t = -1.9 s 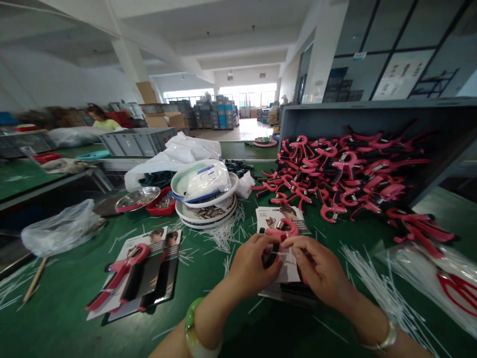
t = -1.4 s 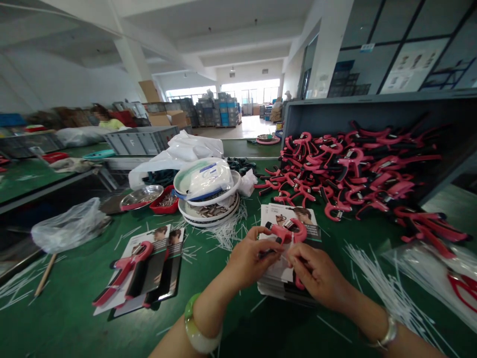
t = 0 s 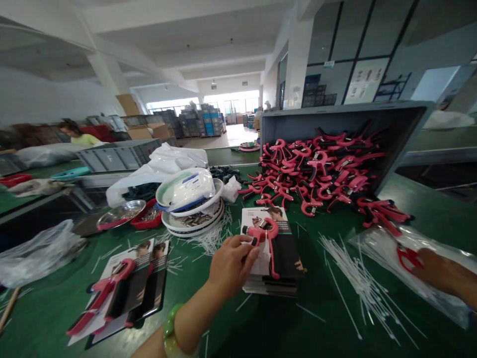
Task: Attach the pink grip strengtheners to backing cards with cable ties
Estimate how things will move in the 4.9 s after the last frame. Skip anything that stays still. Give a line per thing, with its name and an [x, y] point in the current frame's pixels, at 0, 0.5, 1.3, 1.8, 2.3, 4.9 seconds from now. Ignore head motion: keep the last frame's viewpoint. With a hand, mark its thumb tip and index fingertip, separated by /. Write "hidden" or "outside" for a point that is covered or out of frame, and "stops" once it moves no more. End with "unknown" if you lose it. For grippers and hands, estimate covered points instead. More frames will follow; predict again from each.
red-handled scissors: [370, 255] [340, 254] [293, 249] [302, 254] [282, 247] [397, 262]
left hand: [257, 250]/[258, 253] [261, 242]/[262, 250] [262, 244]/[262, 251] [229, 228]/[229, 229] [257, 250]/[249, 252] [257, 236]/[252, 221]

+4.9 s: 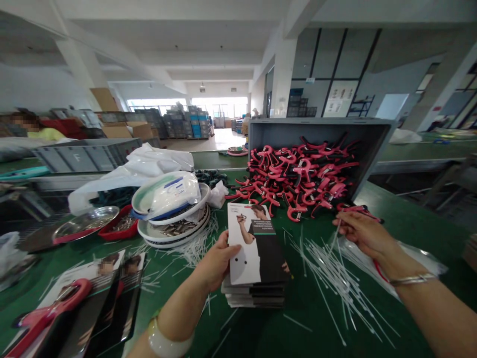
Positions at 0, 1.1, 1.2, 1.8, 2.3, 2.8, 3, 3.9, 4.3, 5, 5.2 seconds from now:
printed backing card: [256, 244] [255, 242] [254, 242] [255, 243] [255, 244] [258, 261] [259, 262] [262, 257] [267, 260] [260, 251] [256, 246]
white cable tie: [336, 235] [296, 267] [296, 268] [297, 273] [302, 278] [295, 283] [294, 284] [284, 234] [286, 235] [289, 245] [291, 250]
left hand: [245, 246]/[240, 230] [247, 242]/[236, 233] [247, 242]/[235, 233] [246, 245]/[236, 238] [247, 246]/[237, 240] [264, 257]/[254, 237] [266, 257]/[253, 234] [261, 252]/[252, 237] [262, 257]/[255, 233] [256, 247]/[246, 228] [255, 245]/[245, 231]
right hand: [337, 215]/[338, 220] [267, 246]/[268, 236] [267, 247]/[268, 236] [264, 245]/[271, 240] [266, 246]/[273, 241] [259, 246]/[267, 246] [261, 247]/[267, 250] [304, 258]/[292, 248] [288, 231]/[280, 227] [282, 240]/[294, 256] [284, 245]/[292, 261]

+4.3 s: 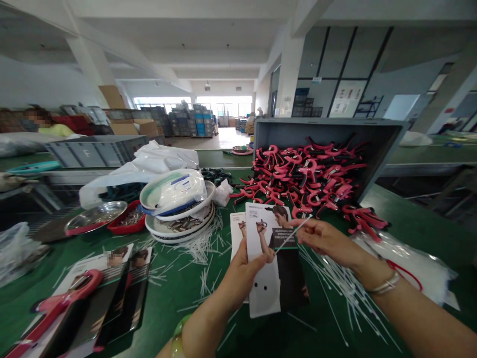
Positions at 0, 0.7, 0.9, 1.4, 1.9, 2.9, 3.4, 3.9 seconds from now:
printed backing card: [274, 258] [267, 249] [264, 243] [269, 252] [276, 249] [277, 263] [263, 248] [229, 256]
white cable tie: [293, 234] [296, 244] [298, 249] [290, 262] [290, 269] hidden hidden hidden
left hand: [270, 255]/[262, 231] [264, 245]/[253, 226] [263, 242]/[252, 229] [268, 248]/[264, 238] [272, 251]/[269, 245] [263, 249]/[261, 237] [248, 242]/[250, 233] [227, 244]/[230, 239]
right hand: [295, 230]/[287, 226] [290, 239]/[301, 255] [292, 243]/[299, 260] [278, 253]/[280, 266] [279, 257]/[283, 273] [308, 242]/[303, 248] [268, 218]/[261, 225] [247, 232]/[243, 236]

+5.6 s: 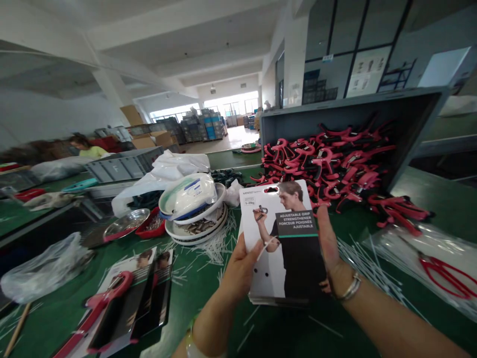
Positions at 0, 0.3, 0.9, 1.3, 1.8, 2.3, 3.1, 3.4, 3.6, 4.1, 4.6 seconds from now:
printed backing card: [282, 241] [273, 239] [261, 237] [262, 242] [263, 248] [264, 251] [258, 252] [258, 249] [257, 252] [260, 249] [269, 246]
white cable tie: hidden hidden hidden hidden hidden hidden hidden [255, 224] [254, 225] [258, 224] [279, 226]
white cable tie: hidden hidden hidden hidden [360, 247] [327, 255] [273, 265] [267, 260] [267, 253] [262, 255] hidden
left hand: [262, 242]/[257, 226] [259, 240]/[258, 227] [254, 225]/[250, 217] unknown
right hand: [315, 201]/[275, 205] [291, 229]/[285, 206] [318, 220]/[314, 215] [342, 265]/[342, 267] [355, 239]/[360, 251] [316, 237]/[319, 245] [300, 257]/[287, 268] [285, 248]/[277, 257] [292, 246]/[275, 250] [288, 249]/[272, 248] [290, 280]/[275, 266]

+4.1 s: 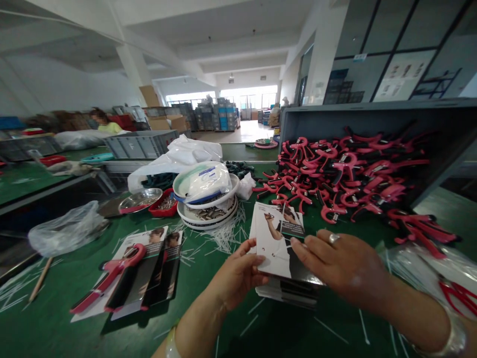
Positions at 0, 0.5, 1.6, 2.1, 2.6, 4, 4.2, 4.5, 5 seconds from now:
printed backing card: [282, 245] [291, 243] [315, 228] [320, 234] [304, 236] [284, 239] [281, 237] [284, 242] [284, 242]
pink grip strengthener: hidden hidden hidden hidden hidden [329, 214] [334, 192] [290, 201] [281, 230]
white cable tie: [282, 219] [303, 224] hidden hidden [311, 216] hidden hidden hidden hidden
white cable tie: [282, 251] hidden [315, 225] [320, 241] [312, 236] [294, 251] stops
left hand: [266, 258]/[261, 243] [289, 259]/[282, 249] [310, 230]/[309, 243] [319, 235]/[313, 248] [308, 231]/[302, 243] [259, 243]/[264, 243] stops
right hand: [316, 249]/[297, 245] [309, 280]/[293, 264] [328, 260]/[324, 244] [340, 255]/[333, 244] [319, 262]/[313, 248] [322, 196]/[316, 200] [334, 187]/[334, 182] [298, 197]/[293, 195] [297, 238]/[291, 228]

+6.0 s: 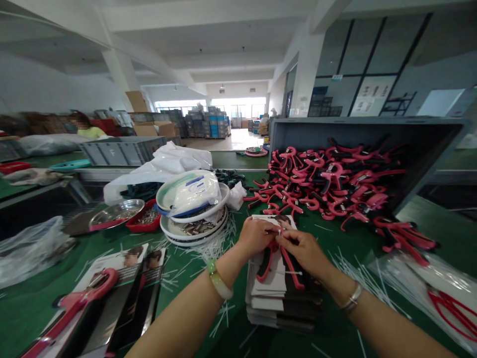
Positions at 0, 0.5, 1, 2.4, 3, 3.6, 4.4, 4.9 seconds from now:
white cable tie: [293, 272] [293, 272] [293, 272] [293, 272] [293, 272] [285, 276] [275, 281] [270, 256]
left hand: [276, 233]/[282, 233] [277, 233]/[283, 232] [280, 235]/[282, 235] [272, 245]/[271, 239] [280, 246]/[273, 241] [277, 240]/[272, 235] [259, 266]/[263, 260] [263, 263]/[267, 259]
right hand: [277, 237]/[279, 248] [278, 237]/[281, 250] [277, 240]/[279, 249] [279, 243]/[276, 247] [281, 259]/[278, 265] [293, 271]/[286, 269] [296, 297]/[287, 303] [275, 259]/[275, 265]

